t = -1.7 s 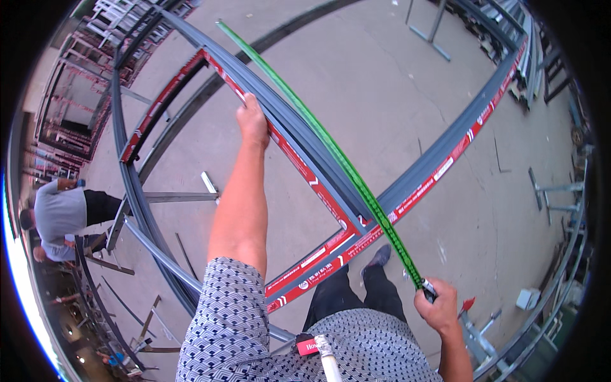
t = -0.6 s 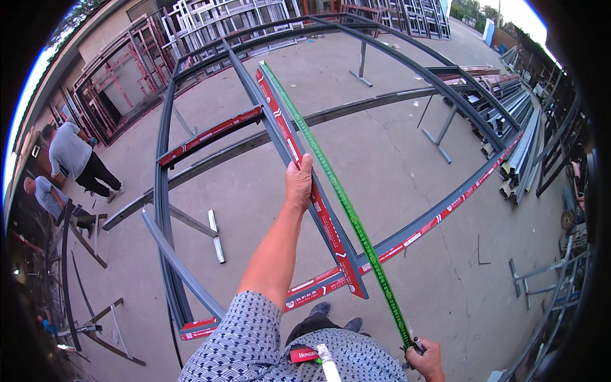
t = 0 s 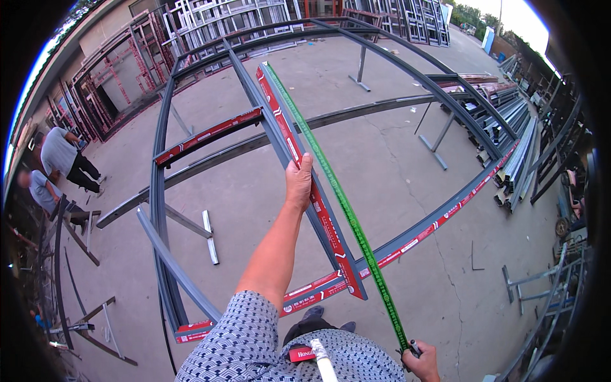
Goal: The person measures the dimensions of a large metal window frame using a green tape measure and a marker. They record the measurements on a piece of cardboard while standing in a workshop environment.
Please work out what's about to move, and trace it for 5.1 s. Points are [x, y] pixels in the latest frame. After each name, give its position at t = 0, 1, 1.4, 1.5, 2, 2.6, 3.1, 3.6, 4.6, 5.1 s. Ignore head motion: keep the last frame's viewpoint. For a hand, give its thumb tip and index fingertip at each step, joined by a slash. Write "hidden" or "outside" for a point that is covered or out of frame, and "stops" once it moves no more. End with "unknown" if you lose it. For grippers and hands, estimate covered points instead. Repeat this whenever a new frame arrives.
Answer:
green tape measure: [346, 204] [349, 216] [361, 251] [365, 256] [370, 261] [373, 262] [373, 264] [374, 265] [377, 265] [350, 249]
white marker pen: [415, 348] [413, 353] [422, 348] [423, 348] [425, 347] [427, 346] [427, 346] [426, 347] [428, 346] [421, 343]
short grey metal profile with red film: [309, 186] [317, 189] [309, 198] [308, 198] [307, 200] [305, 196] [304, 196] [303, 195] [304, 198] [295, 202]
left hand: [309, 153]/[308, 162] [308, 148]/[315, 156] [285, 123]/[299, 123] [283, 119]/[297, 120] [285, 115]/[296, 119] [287, 113]/[292, 116] [286, 115]/[292, 118] [287, 114]/[292, 117] [288, 117]/[291, 119] [276, 137]/[282, 142]
right hand: [406, 350]/[403, 352] [404, 357]/[406, 357] [417, 355]/[419, 347] [418, 355]/[420, 346] [420, 354]/[423, 343] [422, 353]/[425, 342] [423, 353]/[426, 342] [422, 355]/[425, 344] [424, 353]/[427, 343] [417, 350]/[420, 341]

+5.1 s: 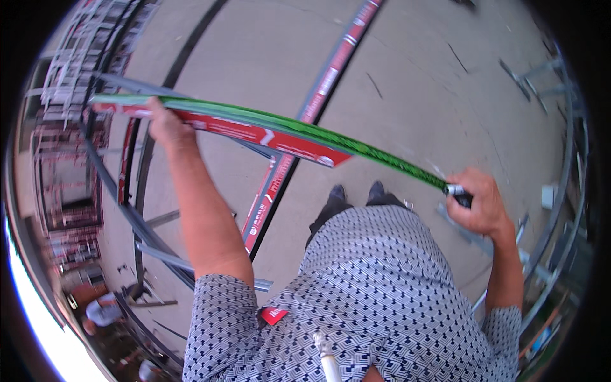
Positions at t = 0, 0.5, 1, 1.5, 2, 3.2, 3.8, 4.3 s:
green tape measure: [296, 126] [270, 121] [274, 90] [271, 85] [268, 81] outside outside outside
white marker pen: [454, 189] [441, 188] [449, 194] [447, 181] [444, 167] [513, 47] [508, 7] hidden
short grey metal profile with red film: [220, 126] [228, 158] [217, 147] [225, 163] [211, 178] hidden hidden hidden
left hand: [149, 100]/[162, 94] [191, 136]/[194, 141] [191, 127]/[192, 130] [195, 142]/[199, 146] [184, 155]/[195, 162] outside outside outside
right hand: [455, 200]/[453, 186] [438, 199]/[440, 198] [440, 203]/[443, 208] unknown

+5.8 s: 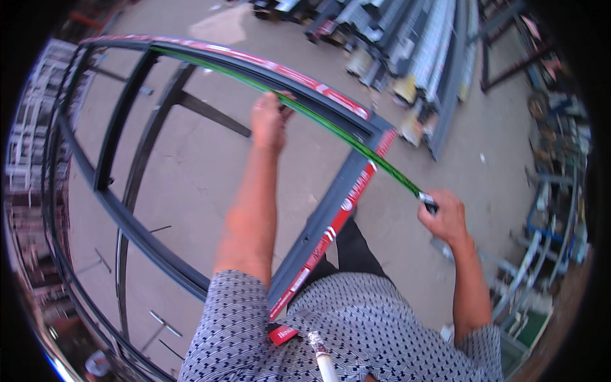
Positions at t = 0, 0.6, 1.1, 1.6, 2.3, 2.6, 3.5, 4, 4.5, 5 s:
green tape measure: [315, 117] [336, 120] [339, 122] [339, 120] [275, 117] [267, 112] [308, 26] [253, 29] [218, 61] [182, 67]
white marker pen: [427, 200] [430, 187] [432, 187] [433, 187] [423, 224] [405, 225] [413, 83] [395, 36] [349, 25] [337, 17]
clear marker cap: hidden hidden hidden hidden hidden hidden hidden hidden [364, 58] [345, 57]
left hand: [269, 92]/[283, 93] [265, 84]/[274, 82] [263, 84]/[273, 80] [264, 83]/[273, 80] [284, 119]/[297, 126] [341, 176]/[346, 180] [399, 78]/[407, 87] [353, 53]/[370, 63] [351, 83]/[368, 84] [331, 68]/[348, 80]
right hand: [426, 206]/[427, 199] [431, 196]/[431, 186] [434, 194]/[434, 183] [435, 195]/[435, 184] [418, 230]/[418, 222] [397, 232]/[396, 224] [415, 89]/[404, 93] [391, 37]/[384, 54] [338, 13]/[341, 43] [321, 16]/[330, 47]

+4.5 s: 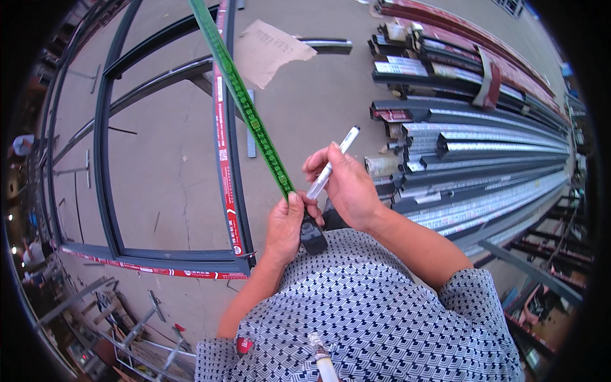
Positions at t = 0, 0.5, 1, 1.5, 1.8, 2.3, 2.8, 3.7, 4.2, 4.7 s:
green tape measure: [243, 103] [212, 94] [189, 91] [145, 166] [136, 156] [132, 161] [134, 164] [132, 165] [131, 166] [128, 163]
white marker pen: [333, 162] [313, 157] [282, 121] outside [274, 46] [265, 69] [269, 68] [271, 66] stops
clear marker cap: [314, 191] [293, 183] [264, 154] [240, 183] [215, 177] [203, 178] [203, 179] [203, 182] stops
left hand: [294, 196]/[311, 205] [279, 180]/[289, 193] [247, 156]/[265, 169] [228, 189]/[246, 192] [205, 187]/[223, 189] [194, 187]/[212, 188] [193, 187]/[213, 188] [193, 191]/[212, 191] stops
right hand: [337, 147]/[314, 168] [299, 148]/[290, 169] [264, 126]/[269, 137] [278, 1]/[284, 16] [260, 51]/[262, 52] [253, 78]/[254, 74] [255, 78]/[257, 74] [257, 76]/[259, 72] stops

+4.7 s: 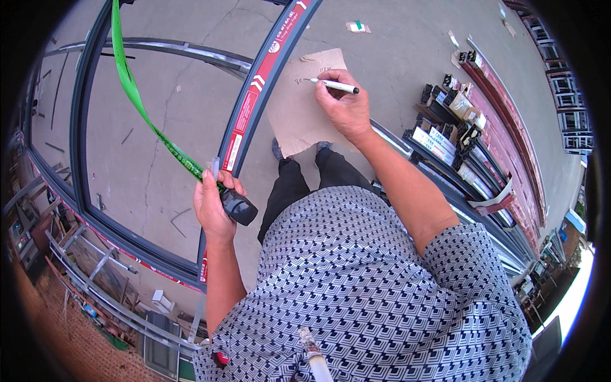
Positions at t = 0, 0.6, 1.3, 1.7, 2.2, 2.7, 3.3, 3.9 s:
green tape measure: [142, 112] [141, 110] [139, 106] [139, 107] [139, 107] [139, 106] [139, 107] [136, 101]
white marker pen: [335, 85] [337, 84] [337, 84] [338, 85] [337, 85] [339, 85] [351, 89] [347, 113]
right hand: [318, 86]/[321, 80] [320, 85]/[323, 79] [320, 85]/[323, 80] [320, 85]/[323, 80] [320, 85]/[323, 81] [321, 84]/[325, 80] [331, 86]/[335, 84] [328, 113]/[330, 110]

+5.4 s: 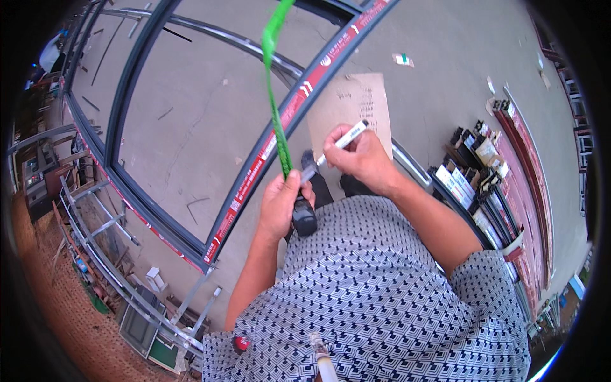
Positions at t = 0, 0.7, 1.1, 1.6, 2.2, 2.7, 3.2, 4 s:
green tape measure: [276, 119] [297, 58] [305, 56] [324, 61] [269, 89] [214, 147] [171, 172] [126, 213]
white marker pen: [344, 140] [343, 140] [352, 143] [360, 141] [325, 185] [253, 234] [215, 244] [170, 264]
clear marker cap: [307, 174] [318, 163] [326, 163] [342, 170] hidden hidden hidden hidden
left hand: [294, 171]/[304, 186] [307, 160]/[315, 172] [314, 163]/[320, 173] [327, 171]/[337, 180] [288, 206]/[305, 217] [248, 253]/[265, 264] [221, 261]/[233, 262] [178, 275]/[185, 277]
right hand: [325, 148]/[328, 151] [325, 149]/[331, 155] [331, 151]/[337, 157] [350, 135]/[349, 149] [315, 194]/[314, 197] [245, 240]/[250, 245] [208, 251]/[215, 255] [167, 269]/[174, 270]

